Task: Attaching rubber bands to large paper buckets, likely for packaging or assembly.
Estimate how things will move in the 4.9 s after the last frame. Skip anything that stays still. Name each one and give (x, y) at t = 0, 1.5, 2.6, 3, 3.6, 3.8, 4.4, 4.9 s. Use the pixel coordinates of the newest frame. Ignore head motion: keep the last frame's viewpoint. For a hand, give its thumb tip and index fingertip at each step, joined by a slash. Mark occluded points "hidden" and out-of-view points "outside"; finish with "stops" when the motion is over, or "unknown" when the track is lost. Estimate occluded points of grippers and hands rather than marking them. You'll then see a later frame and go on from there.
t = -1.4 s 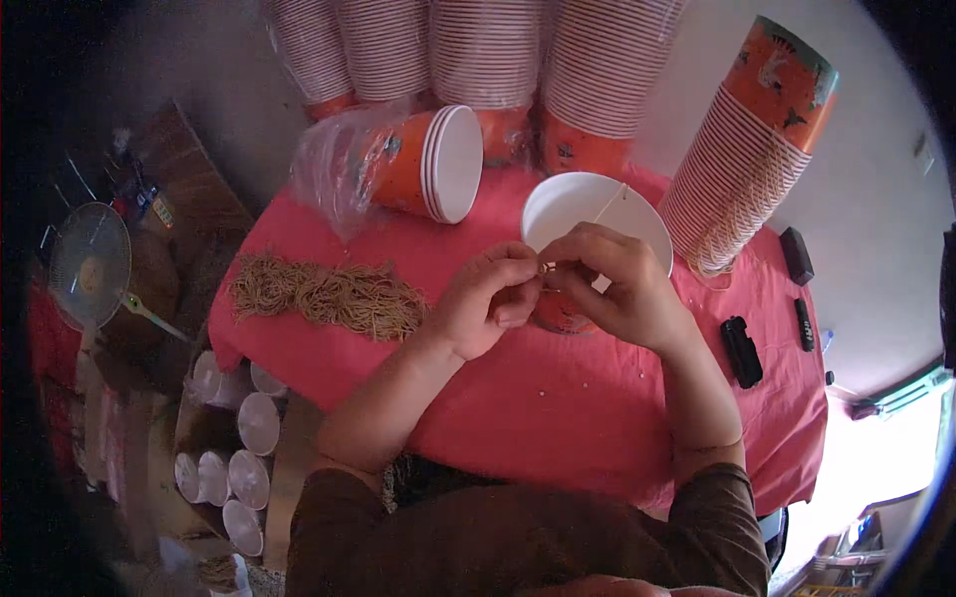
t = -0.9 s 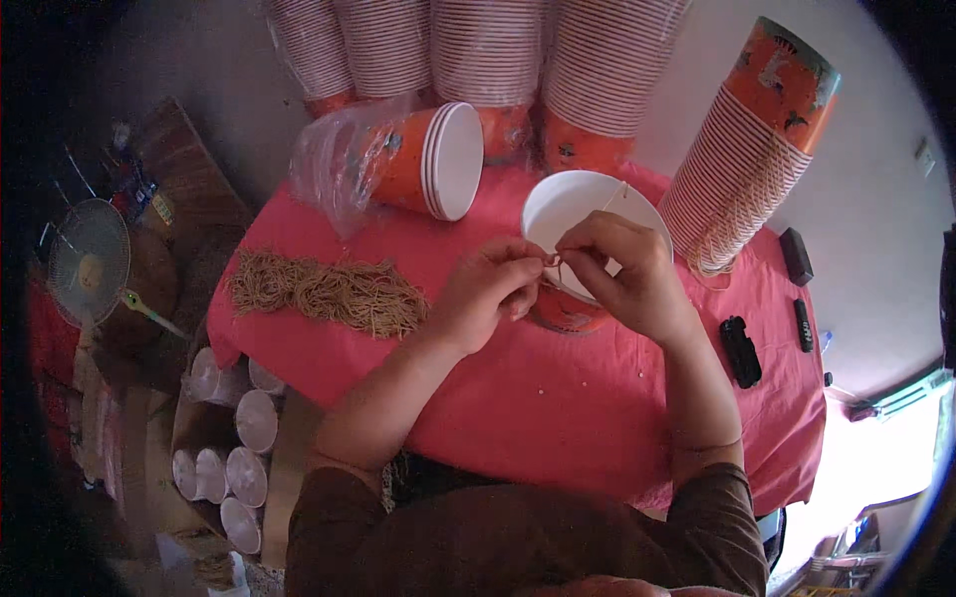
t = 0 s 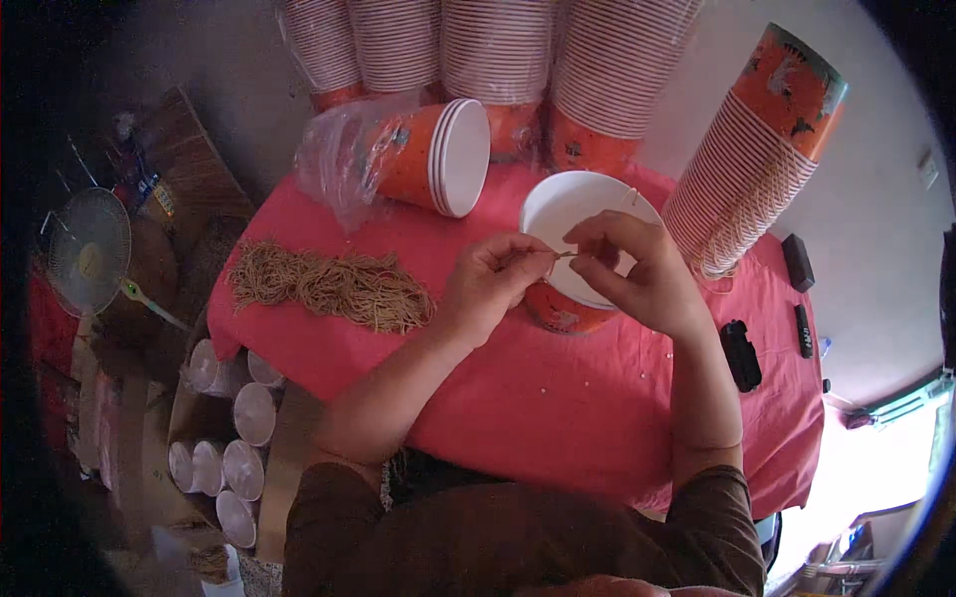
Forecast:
right hand: (587, 258)/(579, 244) (588, 256)/(581, 244) (589, 263)/(589, 259) (594, 258)/(596, 253) (604, 259)/(605, 249) (598, 268)/(597, 257) (438, 398)/(406, 382) (396, 438)/(377, 419)

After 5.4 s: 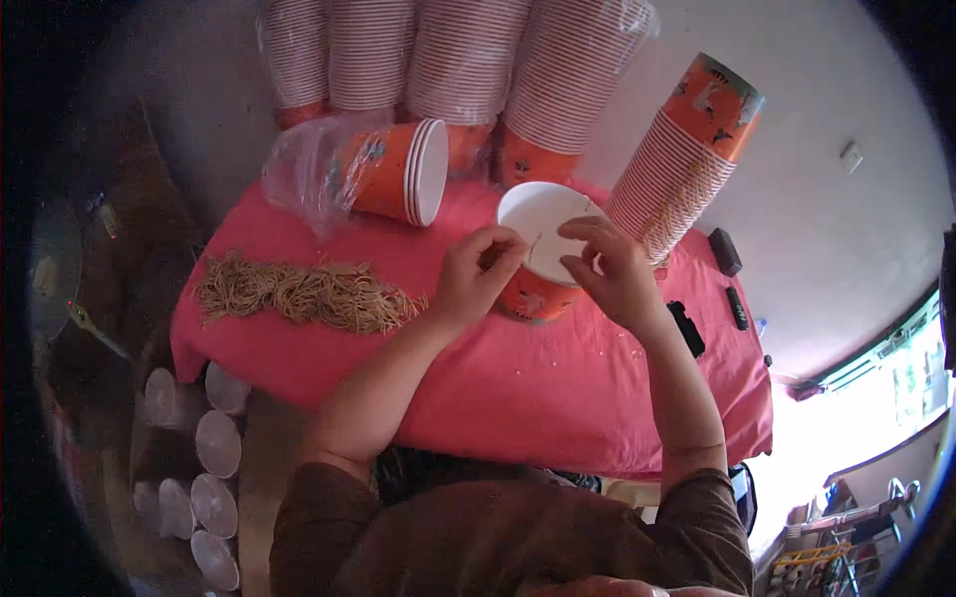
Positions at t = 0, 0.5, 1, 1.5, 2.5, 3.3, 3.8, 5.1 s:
orange paper bucket: (550, 251) (550, 251) (550, 251) (560, 243) (570, 251) (565, 246) (562, 246) (574, 252)
piece of tan twine: (535, 245) (538, 258) (538, 278) (566, 253) (610, 266) (607, 258) (601, 257) (589, 265)
left hand: (521, 251)/(519, 246) (524, 261)/(521, 247) (528, 286)/(526, 275) (509, 282)/(508, 268) (525, 287)/(531, 299) (523, 280)/(530, 289) (529, 295)/(533, 300) (524, 279)/(520, 282)
right hand: (567, 261)/(563, 236) (560, 260)/(561, 256) (553, 286)/(558, 275) (616, 250)/(618, 235) (556, 345)/(549, 323) (552, 318)/(546, 308) (549, 332)/(541, 321) (530, 351)/(524, 327)

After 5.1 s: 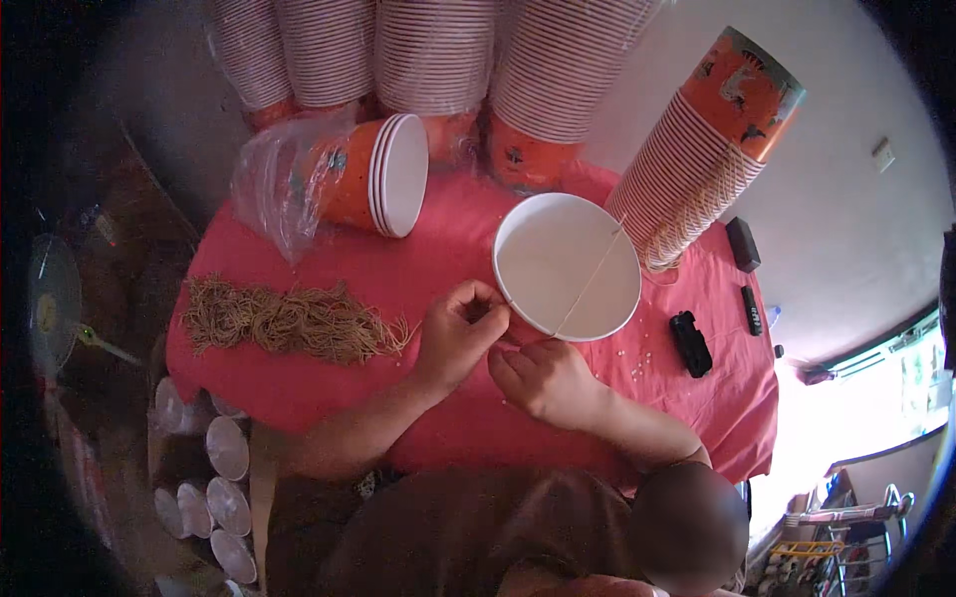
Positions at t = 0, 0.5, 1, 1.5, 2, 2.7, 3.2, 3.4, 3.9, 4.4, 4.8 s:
orange paper bucket: (566, 270) (557, 264) (551, 262) (543, 267) (541, 293) (828, 106) (802, 69) (772, 68) (747, 86) (749, 96) (743, 98)
piece of tan twine: (581, 293) (575, 280) (582, 281) (601, 291) (550, 272) (836, 157) (807, 99) (790, 102) (766, 115) (771, 127) (765, 128)
left hand: (505, 310)/(502, 312) (506, 311)/(502, 313) (486, 294)/(496, 262) (491, 315)/(485, 295) (463, 276)/(465, 267) (502, 327)/(506, 319) (494, 325)/(499, 318) stops
right hand: (512, 387)/(504, 364) (517, 380)/(510, 366) (548, 371)/(543, 362) (640, 309)/(652, 268) (618, 368)/(619, 298) (908, 132)/(893, 104) (876, 59)/(858, 51) (835, 55)/(823, 46) (806, 64)/(806, 79) (809, 74)/(805, 86) (805, 76)/(798, 86)

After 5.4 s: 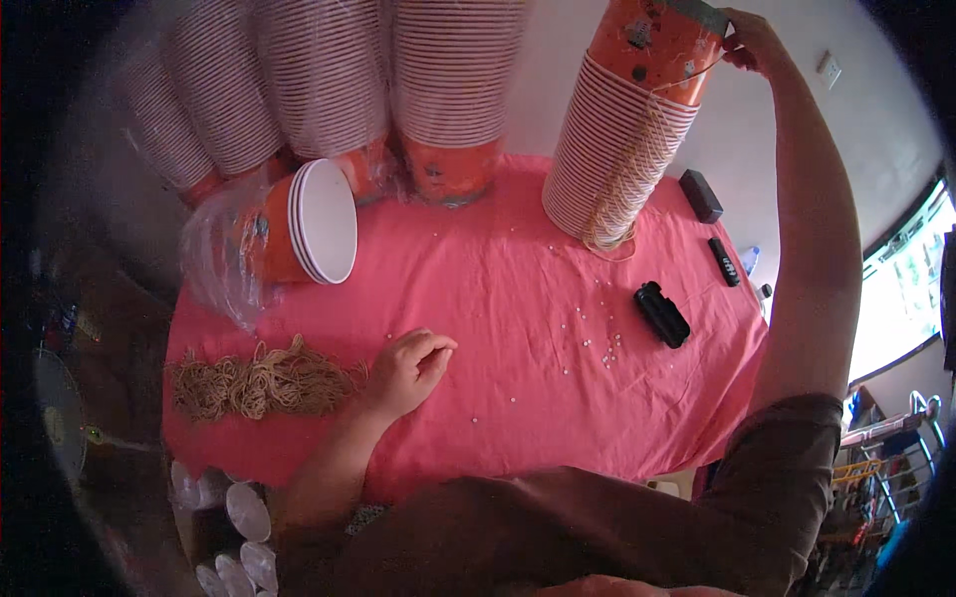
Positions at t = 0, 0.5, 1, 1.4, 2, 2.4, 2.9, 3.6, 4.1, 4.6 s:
piece of tan twine: (690, 76) (644, 124) hidden hidden hidden hidden hidden hidden hidden hidden
orange paper bucket: (329, 221) (329, 221) (329, 221) (329, 220) (347, 219) (383, 229) (412, 269) (406, 273) (407, 267) (414, 268)
left hand: (449, 353)/(450, 346) (441, 348)/(442, 342) (425, 335)/(426, 326) (319, 280)/(301, 255) (348, 285)/(301, 237) (351, 283)/(305, 236) (407, 322)/(358, 260) (423, 334)/(392, 294) (426, 335)/(394, 320) (415, 330)/(394, 323)
right hand: (725, 14)/(711, 16) (728, 17)/(714, 41) (539, 164)/(543, 138) (336, 288)/(327, 267) (359, 290)/(352, 280) (413, 290)/(408, 281) (466, 284)/(456, 274) (457, 298)/(452, 275) (441, 342)/(425, 327) (446, 341)/(433, 329)

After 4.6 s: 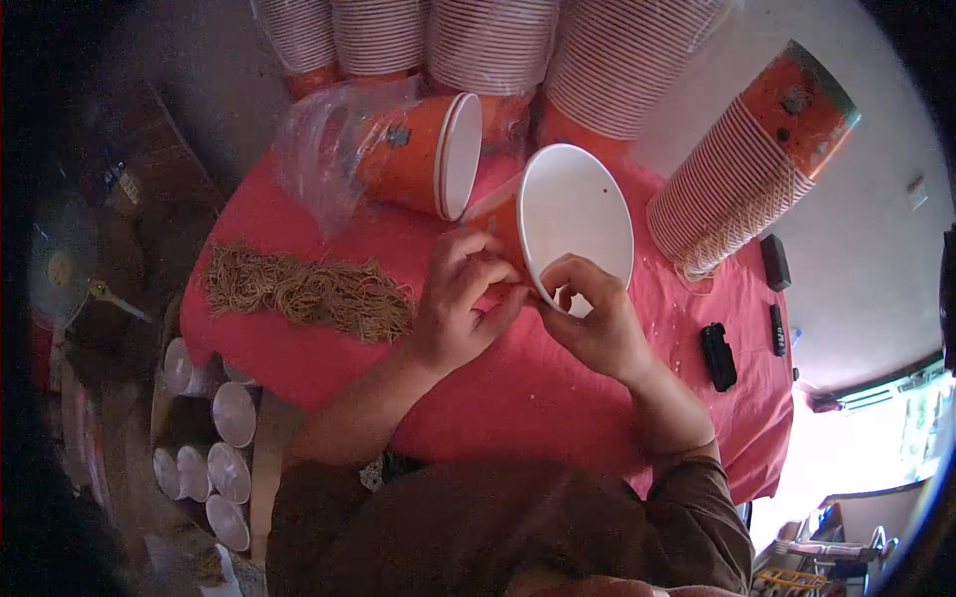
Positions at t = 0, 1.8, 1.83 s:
orange paper bucket: (550, 227) (587, 243) (587, 242)
left hand: (521, 288)/(509, 273) (566, 399)/(561, 393) (565, 393)/(561, 389)
right hand: (546, 309)/(541, 293) (575, 302)/(565, 277) (575, 301)/(566, 275)

